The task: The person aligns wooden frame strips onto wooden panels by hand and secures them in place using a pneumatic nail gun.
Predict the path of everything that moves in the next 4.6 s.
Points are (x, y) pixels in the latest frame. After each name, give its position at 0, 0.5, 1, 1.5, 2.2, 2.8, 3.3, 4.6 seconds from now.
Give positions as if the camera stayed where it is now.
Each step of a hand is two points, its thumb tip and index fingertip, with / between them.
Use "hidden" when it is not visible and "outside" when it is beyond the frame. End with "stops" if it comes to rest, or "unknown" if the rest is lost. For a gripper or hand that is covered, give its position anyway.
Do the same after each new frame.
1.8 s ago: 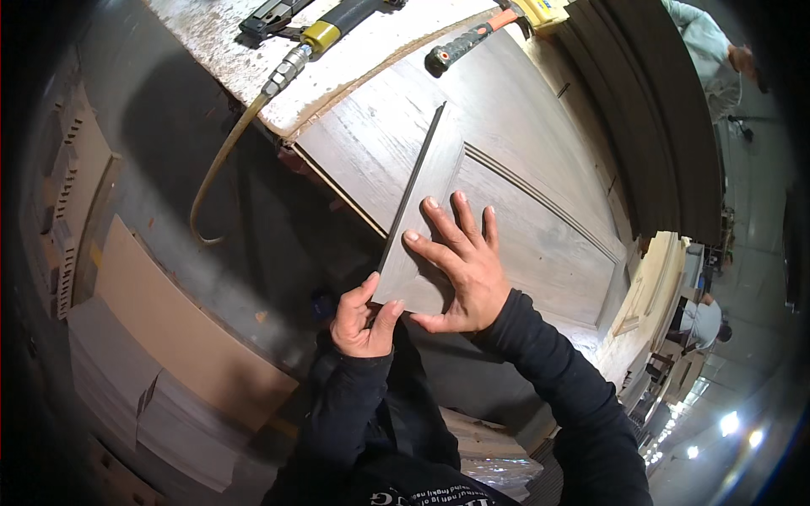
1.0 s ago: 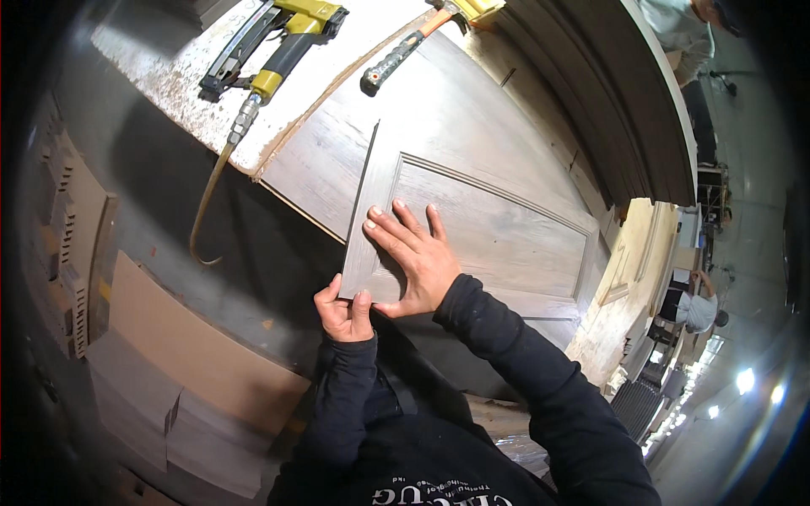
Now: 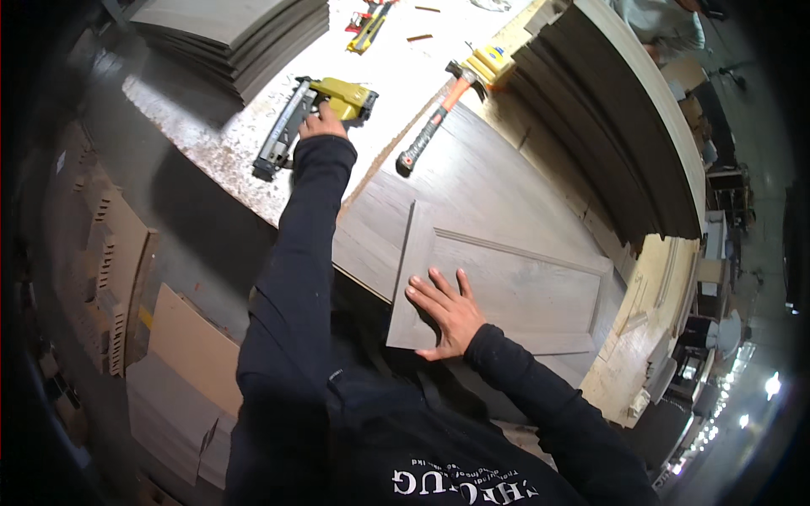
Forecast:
grey wooden framed door panel: (509, 291) (502, 289) (484, 281) (489, 281) (495, 281) (515, 292) (515, 298) (502, 269)
yellow and black pneumatic nail gun: (316, 111) (323, 330) (348, 349) (349, 346) (347, 337) (294, 162) (324, 160) (324, 160)
left hand: (339, 133)/(320, 102) (308, 348)/(320, 319) (338, 361)/(343, 340) (338, 364)/(347, 339) (336, 353)/(341, 338) (299, 187)/(291, 143) (402, 220)/(379, 214) (377, 311)/(372, 290)
right hand: (425, 349)/(412, 290) (435, 350)/(423, 289) (434, 348)/(431, 289) unknown

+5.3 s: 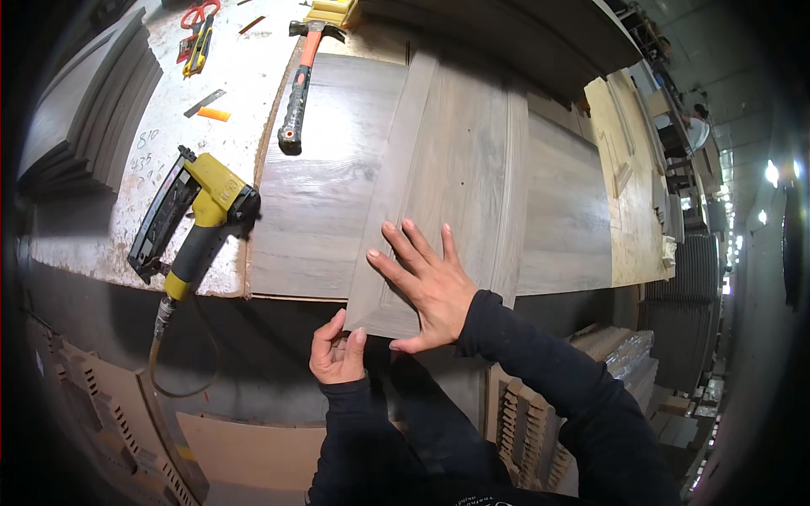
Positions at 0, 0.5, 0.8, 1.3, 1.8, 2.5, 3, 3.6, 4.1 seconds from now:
left hand: (366, 333)/(340, 313) (372, 319)/(340, 306) (372, 306)/(345, 293) (376, 316)/(339, 306) (368, 321)/(339, 313) (377, 330)/(333, 301) (373, 333)/(336, 308) (375, 337)/(331, 310) (372, 336)/(330, 311)
right hand: (400, 348)/(376, 252) (401, 331)/(373, 250) (400, 325)/(376, 244) (399, 332)/(401, 295) (400, 335)/(401, 300) (400, 338)/(364, 260) (398, 338)/(364, 266) (397, 335)/(370, 252) unknown

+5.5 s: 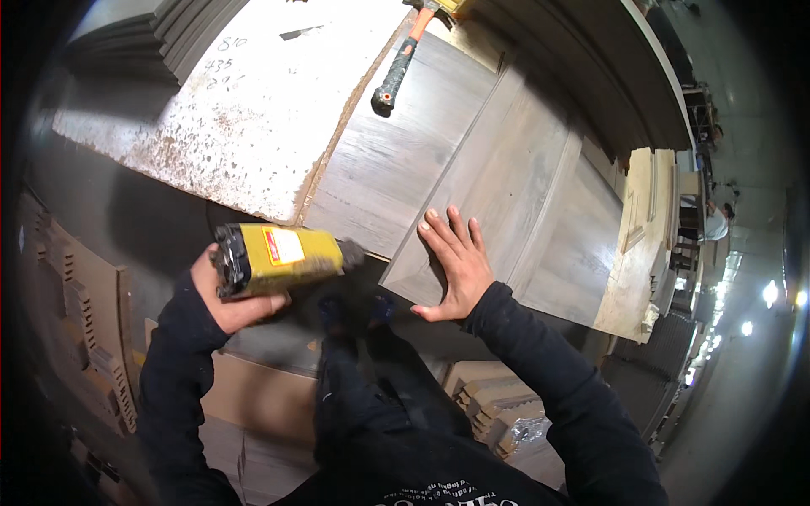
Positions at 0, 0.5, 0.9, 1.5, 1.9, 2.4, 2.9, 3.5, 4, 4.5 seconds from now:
grey wooden framed door panel: (494, 196) (496, 188) (495, 191) (509, 199) (502, 208) (502, 207) (505, 216) (511, 218) (508, 218) (516, 213)
yellow and black pneumatic nail gun: (281, 257) (319, 265) (281, 257) (265, 148) stops
left hand: (277, 300)/(277, 254) (305, 295)/(320, 267) (290, 280)/(268, 222) (394, 287)/(380, 258) (418, 317)/(396, 294) (417, 316)/(392, 295) (422, 316)/(397, 294) (439, 327)/(409, 304) (432, 328)/(410, 304) (340, 262)/(311, 224)
right hand: (423, 305)/(425, 225) (421, 309)/(428, 230) (424, 309)/(429, 229) (425, 300)/(452, 217) (523, 257)/(557, 234) unknown

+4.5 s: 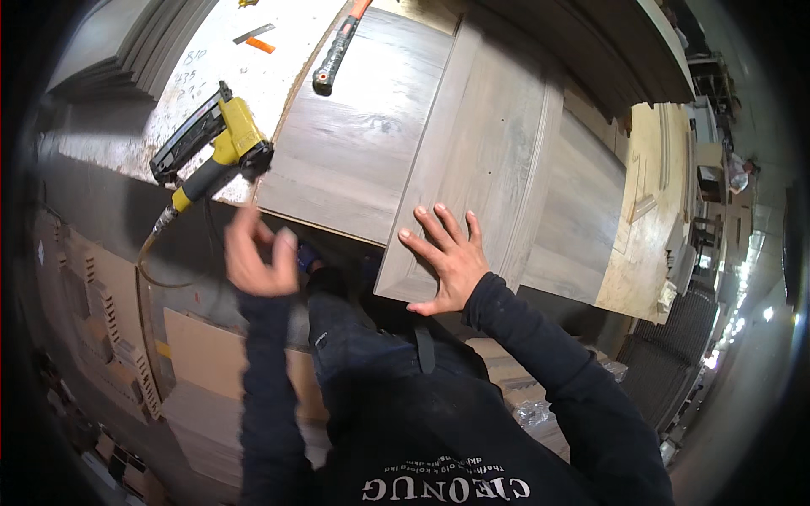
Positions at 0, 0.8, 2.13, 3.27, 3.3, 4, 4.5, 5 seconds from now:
grey wooden framed door panel: (481, 175) (464, 168) (469, 172) (494, 176) (502, 178) (521, 212) (504, 205) (506, 202)
yellow and black pneumatic nail gun: (218, 142) (291, 300) (312, 283) (198, 122) stops
left hand: (285, 235)/(253, 202) (290, 327)/(296, 304) (307, 309)/(315, 288) (347, 219)/(342, 190) (374, 237)/(366, 207) (338, 262)/(323, 231) (354, 241)/(339, 222) (367, 236)/(345, 223)
right hand: (420, 305)/(405, 235) (419, 313)/(411, 241) (420, 318)/(417, 243) (479, 295)/(475, 295) (476, 295)/(471, 295) (456, 296)/(472, 270) (395, 251)/(400, 218) (390, 252)/(393, 219)

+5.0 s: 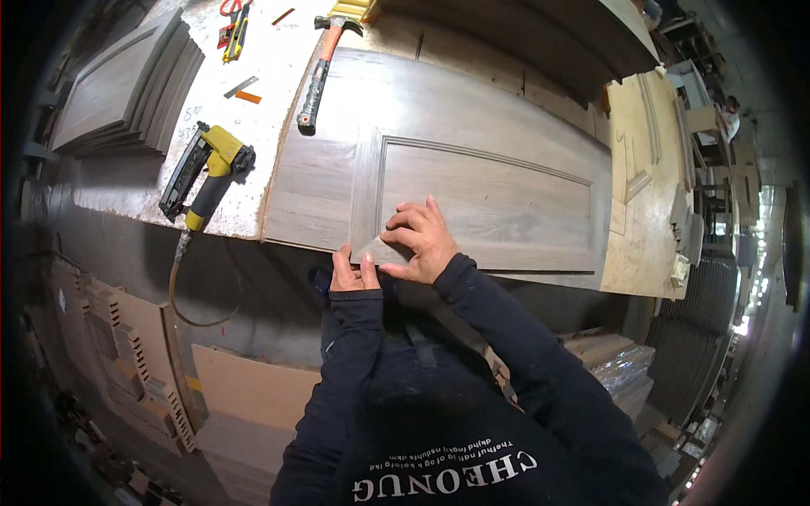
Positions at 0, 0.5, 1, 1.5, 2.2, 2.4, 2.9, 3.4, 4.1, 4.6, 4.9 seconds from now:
grey wooden framed door panel: (487, 206) (487, 205) (490, 216) (478, 207) (461, 198) (460, 197) (461, 200) (466, 204) (457, 206) (458, 206) (444, 201)
left hand: (368, 254)/(349, 245) (364, 268)/(343, 243) (342, 267)/(329, 245) (360, 278)/(344, 252) (357, 283)/(342, 257) (358, 283)/(342, 256) (360, 284)/(338, 253) (370, 285)/(343, 257) (373, 291)/(348, 261) (388, 289)/(352, 255) (379, 286)/(347, 257)
right hand: (390, 266)/(388, 237) (396, 269)/(389, 216) (382, 272)/(373, 237) (397, 273)/(390, 229) (401, 273)/(392, 236) (401, 273)/(391, 229) (411, 194)/(427, 134) (423, 156)/(436, 125) (425, 154)/(435, 130) (423, 155)/(436, 129) (401, 219)/(410, 145)

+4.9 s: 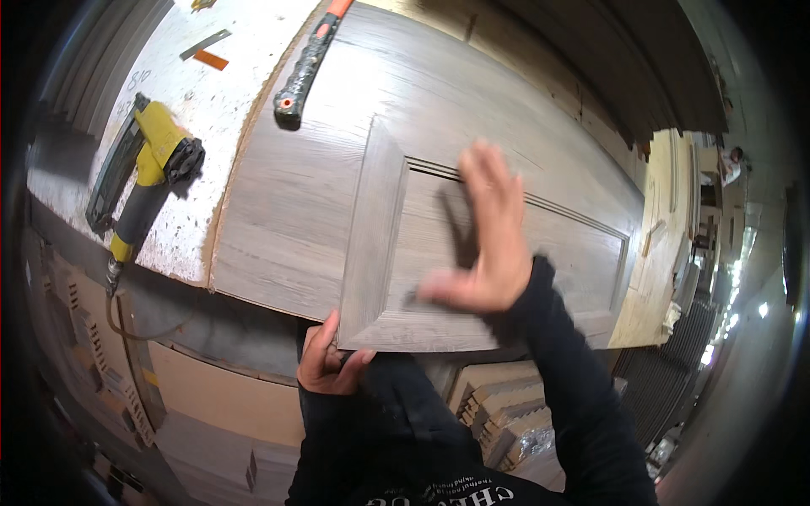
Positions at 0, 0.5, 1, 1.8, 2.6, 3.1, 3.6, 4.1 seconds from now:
grey wooden framed door panel: (487, 250) (503, 249) (508, 252) hidden (506, 253) (509, 256) (519, 259) (533, 253)
yellow and black pneumatic nail gun: (146, 164) (146, 164) (146, 164) (143, 155) (264, 346) (286, 348) (270, 345) (145, 162)
left hand: (378, 351)/(336, 311) (371, 352)/(340, 320) (369, 348)/(343, 316) (158, 203)/(141, 144) (264, 376)/(277, 347) (284, 383)/(291, 359) (269, 384)/(279, 355) (174, 183)/(153, 140)
right hand: (426, 276)/(464, 165) (402, 351)/(374, 250) (400, 348)/(368, 257) unknown

